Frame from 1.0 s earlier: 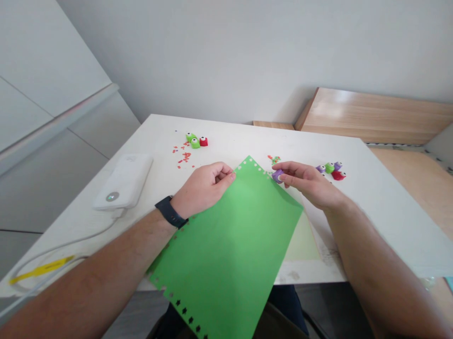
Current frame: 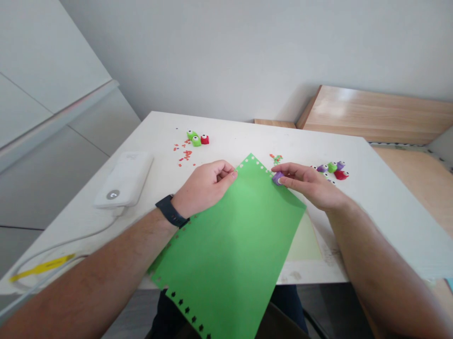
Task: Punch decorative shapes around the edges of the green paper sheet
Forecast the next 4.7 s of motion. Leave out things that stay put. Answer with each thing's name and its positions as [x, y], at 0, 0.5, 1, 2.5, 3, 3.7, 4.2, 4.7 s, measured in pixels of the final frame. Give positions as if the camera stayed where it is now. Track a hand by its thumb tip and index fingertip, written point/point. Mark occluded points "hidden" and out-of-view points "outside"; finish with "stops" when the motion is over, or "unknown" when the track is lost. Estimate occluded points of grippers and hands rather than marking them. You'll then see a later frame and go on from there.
purple craft punch: [277, 178] [277, 180] [277, 180] [278, 181] [278, 181] [277, 180] [282, 173] [285, 162]
right hand: [280, 179]/[272, 171] [274, 185]/[269, 174] [275, 187]/[270, 177] [272, 190]/[272, 182] [272, 189]/[272, 181] [273, 188]/[271, 179] [279, 178]/[276, 171] [282, 164]/[281, 157]

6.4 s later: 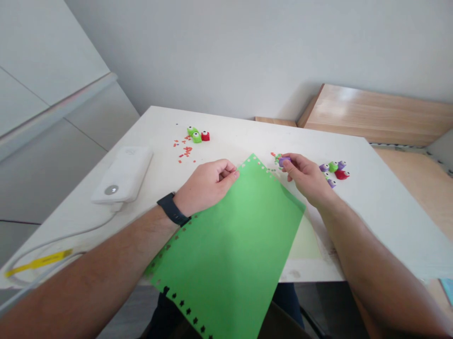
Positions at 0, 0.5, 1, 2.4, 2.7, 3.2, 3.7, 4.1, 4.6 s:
purple craft punch: [285, 163] [289, 161] [288, 162] [294, 159] [291, 164] [291, 164] [291, 156] [295, 161] [295, 164]
right hand: [283, 161]/[280, 158] [295, 151]/[283, 164] [295, 151]/[283, 166] [292, 164]/[293, 150] [289, 169]/[288, 158] [291, 170]/[289, 157] [293, 158]/[289, 151] [301, 154]/[285, 156] [301, 154]/[284, 163]

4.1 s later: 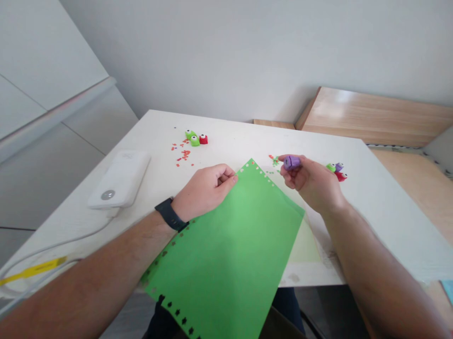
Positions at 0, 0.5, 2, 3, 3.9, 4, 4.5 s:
purple craft punch: [292, 164] [292, 167] [280, 176] [278, 179] stops
right hand: [298, 156]/[282, 159] [298, 157]/[281, 166] [279, 179]/[275, 176] [277, 184]/[274, 180] [275, 188]/[272, 180] stops

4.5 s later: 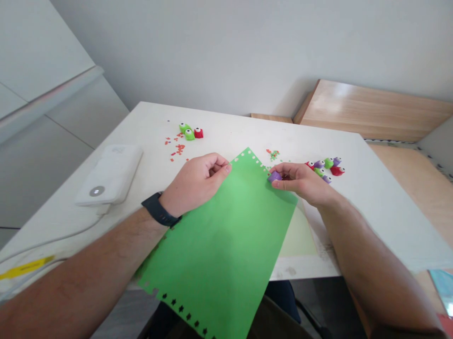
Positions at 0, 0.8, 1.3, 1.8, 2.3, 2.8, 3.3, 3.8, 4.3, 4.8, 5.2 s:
purple craft punch: [275, 177] [274, 178] [274, 177] [278, 167] [281, 162] [281, 161] [280, 162] [280, 162] [283, 158] [296, 152] [339, 180]
right hand: [271, 185]/[270, 178] [269, 186]/[269, 179] [269, 184]/[269, 178] [275, 170]/[272, 165] [284, 157]/[277, 161] [285, 155]/[278, 161] [282, 156]/[277, 162] [281, 157]/[277, 162] [288, 152]/[281, 159] [302, 145]/[292, 154] [338, 180]/[343, 176]

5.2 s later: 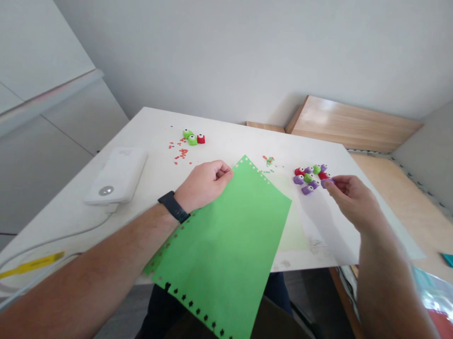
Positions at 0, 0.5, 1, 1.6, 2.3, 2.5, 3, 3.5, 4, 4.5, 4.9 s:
green paper sheet: [224, 242] [224, 242] [224, 243] [228, 248] [228, 251] [228, 249] [228, 244] [225, 236] stops
purple craft punch: [326, 184] [316, 192] hidden hidden [320, 184] stops
red craft punch: [201, 139] [201, 139] [201, 139] [201, 139] [204, 140] [217, 129] [276, 167] [278, 173] [275, 175] stops
right hand: [324, 183]/[329, 180] [316, 189]/[320, 188] [297, 176]/[298, 166] [260, 155]/[264, 140] [205, 141]/[206, 137] [215, 131]/[219, 126] [275, 167]/[271, 162] [276, 175]/[274, 168] [276, 177]/[271, 170] stops

